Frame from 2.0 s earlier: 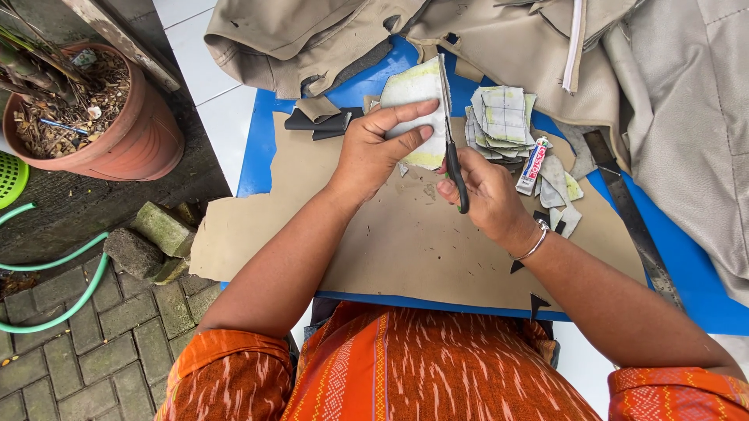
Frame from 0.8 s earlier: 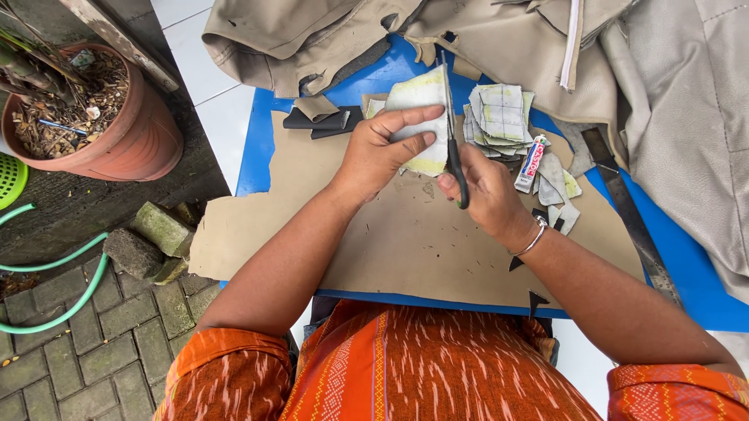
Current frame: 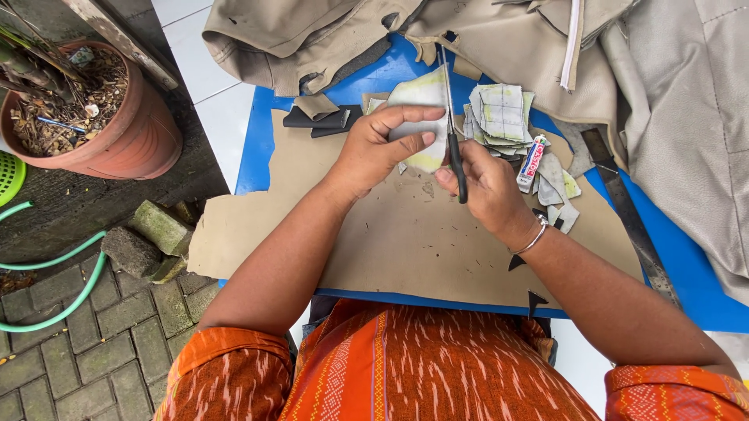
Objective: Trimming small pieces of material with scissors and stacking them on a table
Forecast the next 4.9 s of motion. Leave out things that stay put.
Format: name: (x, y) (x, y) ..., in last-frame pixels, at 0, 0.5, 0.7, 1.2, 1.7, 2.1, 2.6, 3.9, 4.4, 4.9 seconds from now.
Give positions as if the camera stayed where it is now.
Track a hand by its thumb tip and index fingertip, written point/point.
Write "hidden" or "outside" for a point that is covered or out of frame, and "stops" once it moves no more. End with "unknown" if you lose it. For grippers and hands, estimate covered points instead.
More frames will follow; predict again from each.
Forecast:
white fabric piece with yellow edges and black backing: (418, 119) (411, 134) (412, 135) (414, 137) (414, 137) (416, 140) (414, 141) (415, 146) stops

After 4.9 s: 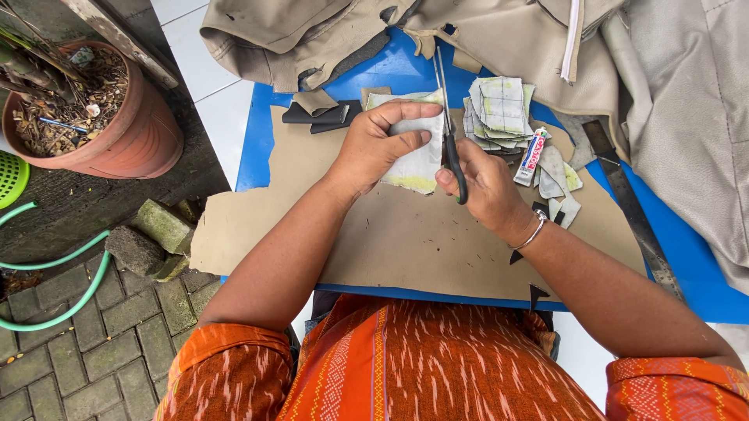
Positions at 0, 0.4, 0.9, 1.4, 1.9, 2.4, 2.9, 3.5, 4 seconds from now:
black-handled scissors: (448, 132) (448, 131) (451, 127) (480, 103) (457, 117) (454, 126) (463, 117) (440, 135) (436, 138)
white fabric piece with yellow edges and black backing: (414, 144) (414, 144) (417, 144) (447, 119) (448, 119) (450, 117) (427, 115) (390, 90) (396, 91)
left hand: (431, 140)/(433, 110) (431, 143)/(434, 111) (432, 143)/(436, 112) (438, 146)/(439, 123) (410, 105)/(422, 99) (425, 105)/(450, 146) (440, 133)/(438, 127) (410, 109)/(402, 105) (419, 108)/(410, 100)
right hand: (440, 171)/(445, 171) (440, 170)/(445, 171) (437, 166)/(440, 156) (464, 133)/(460, 136) (445, 151)/(443, 149) (436, 167)/(439, 148) (443, 158)/(446, 139) (430, 176)/(429, 151) (428, 178)/(426, 158)

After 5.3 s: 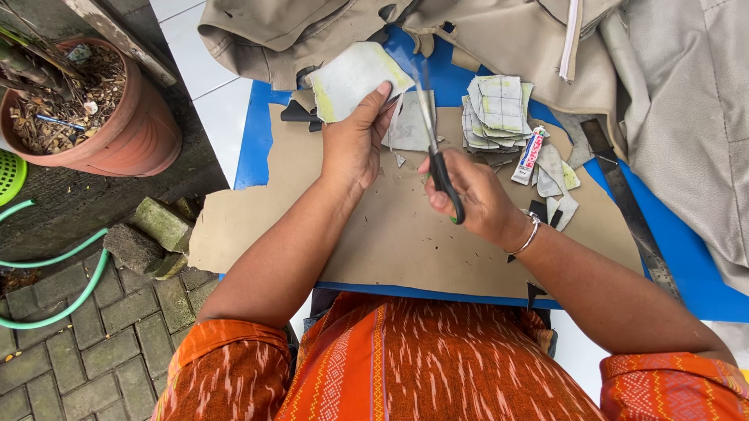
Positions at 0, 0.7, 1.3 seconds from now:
black-handled scissors: (433, 147) (417, 153) (438, 136)
white fabric piece with yellow edges and black backing: (356, 82) (351, 84) (391, 100)
left hand: (390, 81)/(378, 80) (380, 86)/(355, 69) (420, 109)/(402, 90)
right hand: (424, 198)/(420, 174) (419, 190)/(413, 185) (432, 174)/(427, 168)

